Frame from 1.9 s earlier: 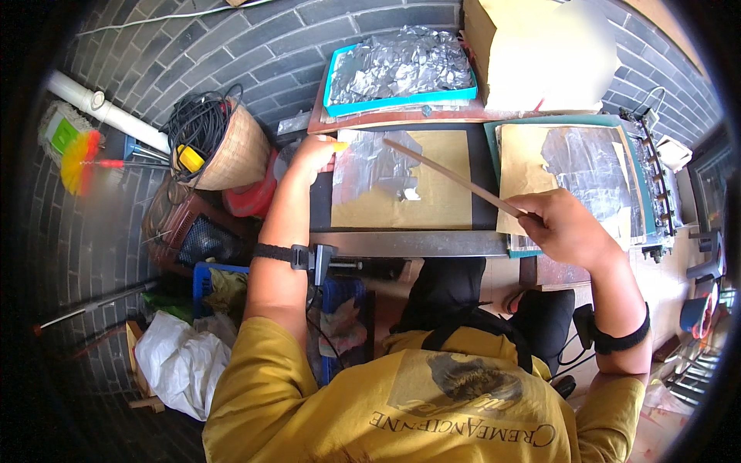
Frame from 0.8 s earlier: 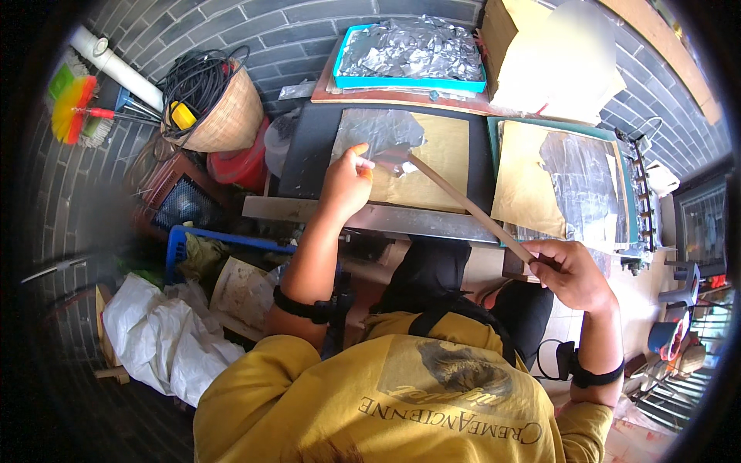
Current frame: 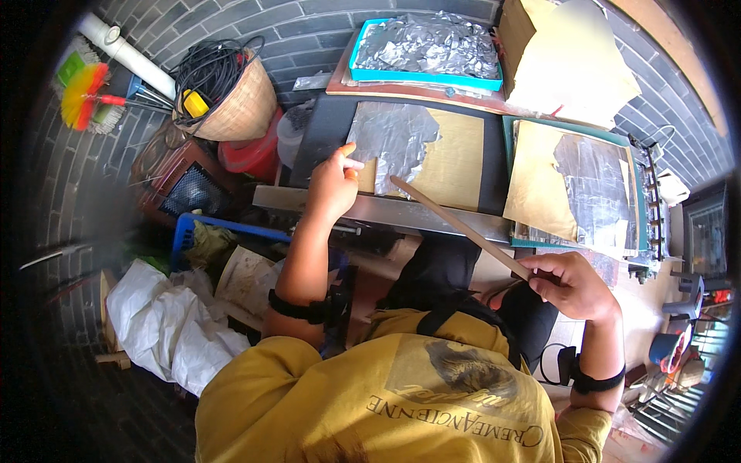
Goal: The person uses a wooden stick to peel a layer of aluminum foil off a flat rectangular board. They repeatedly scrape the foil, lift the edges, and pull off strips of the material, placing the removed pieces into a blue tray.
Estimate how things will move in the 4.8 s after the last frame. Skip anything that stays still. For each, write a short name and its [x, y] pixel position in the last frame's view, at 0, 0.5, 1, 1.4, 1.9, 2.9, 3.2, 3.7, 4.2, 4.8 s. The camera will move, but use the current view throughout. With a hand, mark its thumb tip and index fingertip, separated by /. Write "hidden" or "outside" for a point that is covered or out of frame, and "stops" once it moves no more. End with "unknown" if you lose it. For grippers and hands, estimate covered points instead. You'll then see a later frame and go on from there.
long flat wooden stick: [467, 229] [444, 217] [505, 196] [591, 174] [566, 197] [470, 174] [479, 170] [600, 150] [677, 254] [612, 308]
left hand: [349, 170]/[351, 147] [333, 166]/[331, 145] [404, 168]/[409, 152] [431, 197]/[422, 176] [425, 195]/[410, 172] [427, 202]/[412, 177] [427, 201]/[415, 179] [435, 192]/[431, 167] [583, 250]/[597, 214] [570, 241]/[587, 217]
right hand: [535, 283]/[523, 265] [524, 272]/[510, 253] [566, 269]/[557, 248] [624, 276]/[625, 254] [604, 273]/[601, 253] [548, 225]/[531, 205] [555, 209]/[533, 196] [622, 249]/[624, 234] [666, 343]/[670, 330] [605, 389]/[609, 378]

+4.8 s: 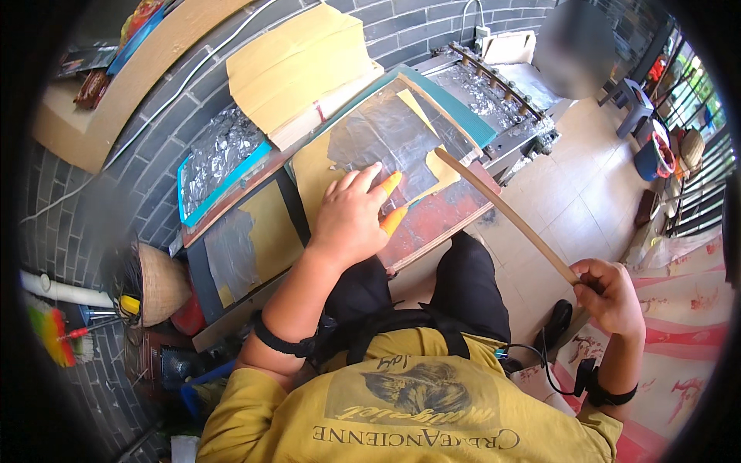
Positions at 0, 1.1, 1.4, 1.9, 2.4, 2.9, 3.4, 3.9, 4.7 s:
long flat wooden stick: [513, 215] [510, 200] [508, 210] [500, 211] [502, 207] [502, 205] [494, 204] [486, 202] [484, 229]
left hand: [399, 210]/[397, 176] [429, 190]/[408, 150] [428, 189]/[408, 151] [431, 167]/[422, 133] [417, 141]/[400, 108] [397, 135]/[380, 103] [388, 134]/[370, 100] [389, 130]/[372, 95] [404, 199]/[398, 164]
right hand: [579, 290]/[575, 276] [575, 291]/[572, 275] [576, 297]/[572, 283] [567, 288]/[561, 273] [570, 283]/[564, 269] [569, 283]/[562, 270] [559, 276]/[552, 261] [552, 274]/[545, 259] [553, 308]/[547, 289]

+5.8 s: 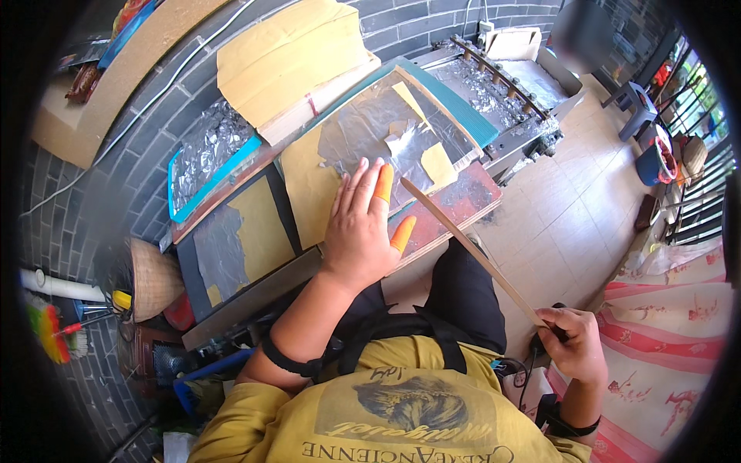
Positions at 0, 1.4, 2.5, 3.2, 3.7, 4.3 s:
long flat wooden stick: [477, 253] [479, 254] [499, 258] [524, 121] [494, 130] [504, 151]
left hand: [406, 217]/[387, 166] [412, 219]/[387, 165] [431, 223]/[404, 169] [405, 198]/[397, 166] [408, 208]/[397, 175] [408, 207]/[396, 172]
right hand: [547, 331]/[543, 316] [549, 334]/[546, 317] [565, 342]/[563, 328] [614, 127]/[616, 124] [560, 94]/[568, 95] [565, 107]/[574, 110]

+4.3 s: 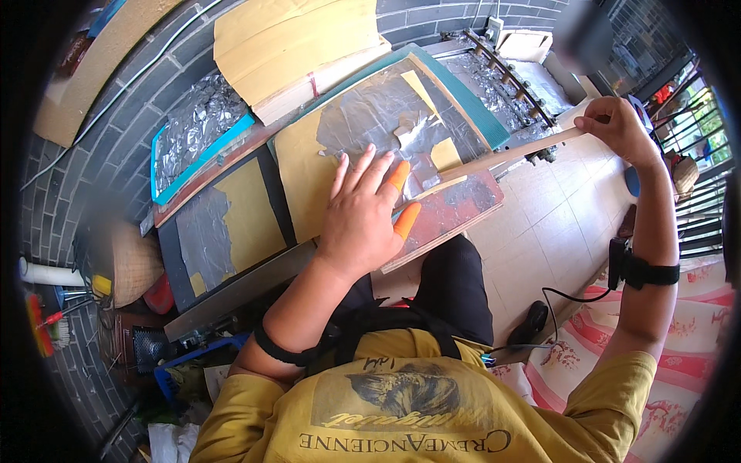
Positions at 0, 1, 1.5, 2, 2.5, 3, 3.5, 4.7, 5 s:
long flat wooden stick: [509, 154] [509, 169] [507, 182] [501, 145] [445, 108] [277, 42] [263, 64] [226, 118] [247, 105]
wide silver foil piece: [419, 176] [364, 154] [310, 167] [193, 168] [198, 186] [292, 191] [238, 209] [197, 236] [212, 265]
left hand: [412, 204]/[402, 166] [351, 156]/[328, 116] [284, 173]/[274, 148] [172, 168]/[161, 153] [182, 186]/[182, 146] [248, 200]/[254, 126] [218, 219]/[208, 169] [187, 251]/[173, 228] [204, 269]/[185, 254]
right hand: [577, 121]/[584, 125] [587, 160]/[596, 168] [586, 183]/[595, 192] [579, 200]/[578, 198] [483, 208]/[480, 199] [301, 215]/[298, 202] [330, 192]/[326, 177] [270, 229]/[273, 229] [281, 224]/[283, 224]

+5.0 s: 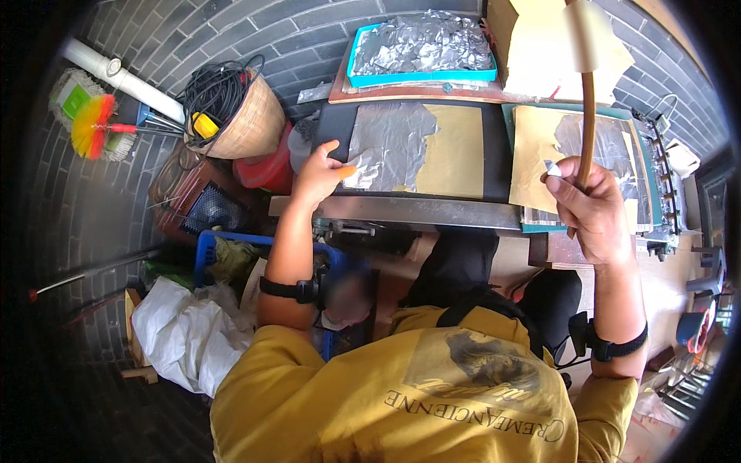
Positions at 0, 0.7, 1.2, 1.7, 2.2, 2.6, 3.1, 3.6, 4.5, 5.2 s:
long flat wooden stick: [588, 88] [587, 100] [454, 95] [511, 108] [528, 115] [612, 152] [642, 228] [635, 262] [633, 252] [635, 230]
tiny silver foil scrap: [552, 168] [560, 196] [505, 202] [419, 175] [377, 184] hidden hidden hidden hidden hidden
left hand: [356, 169]/[337, 144] [367, 170]/[368, 167] [493, 213]/[504, 152] [414, 173]/[399, 140] [391, 184]/[371, 152] [409, 176]/[414, 177] [523, 165]/[528, 144] [604, 171]/[587, 136] [609, 160]/[597, 117] [595, 163]/[594, 128]
right hand: [550, 181]/[552, 183] [560, 207]/[558, 205] [513, 213]/[510, 213] [543, 215]/[537, 211] [554, 216]/[547, 217] [624, 215]/[612, 217] [645, 320]/[642, 310] [637, 354]/[635, 343] [635, 329]/[632, 321] [639, 293]/[632, 287]

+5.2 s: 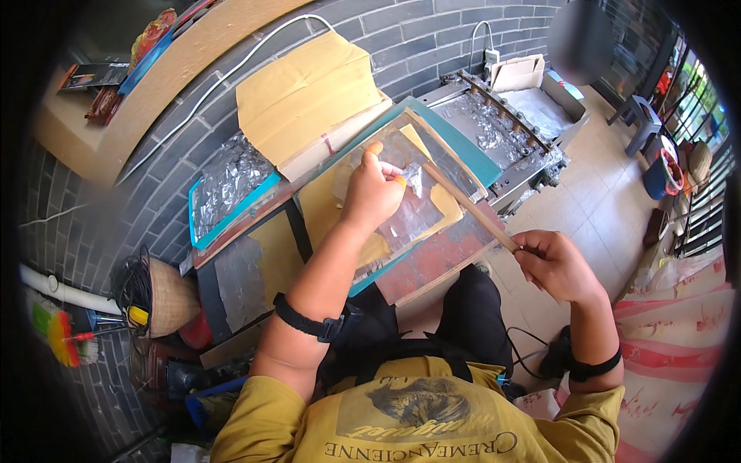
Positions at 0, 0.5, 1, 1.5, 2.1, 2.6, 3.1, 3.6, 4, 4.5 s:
long flat wooden stick: [470, 206] [454, 181] [445, 193] [454, 184] [455, 183] [456, 181] [445, 176] [442, 170] [477, 162] [459, 199]
crumpled silver foil strip: hidden hidden [391, 169] [394, 162] [357, 173] [311, 197] [226, 222] [209, 149] hidden hidden
left hand: [396, 178]/[379, 147] [399, 178]/[379, 149] [384, 138]/[381, 140] [379, 148]/[359, 139] [324, 168]/[322, 161] [268, 196]/[268, 183] [204, 207]/[198, 196] [200, 137]/[186, 139] [280, 172]/[267, 154] [347, 212]/[337, 201]
right hand: [519, 258]/[510, 256] [500, 230]/[493, 229] [510, 257]/[506, 250] [512, 245]/[505, 241] [515, 243]/[506, 238] [515, 240]/[507, 236] [509, 233]/[501, 234] [513, 231]/[504, 229] [554, 232]/[545, 223] [524, 260]/[517, 255]

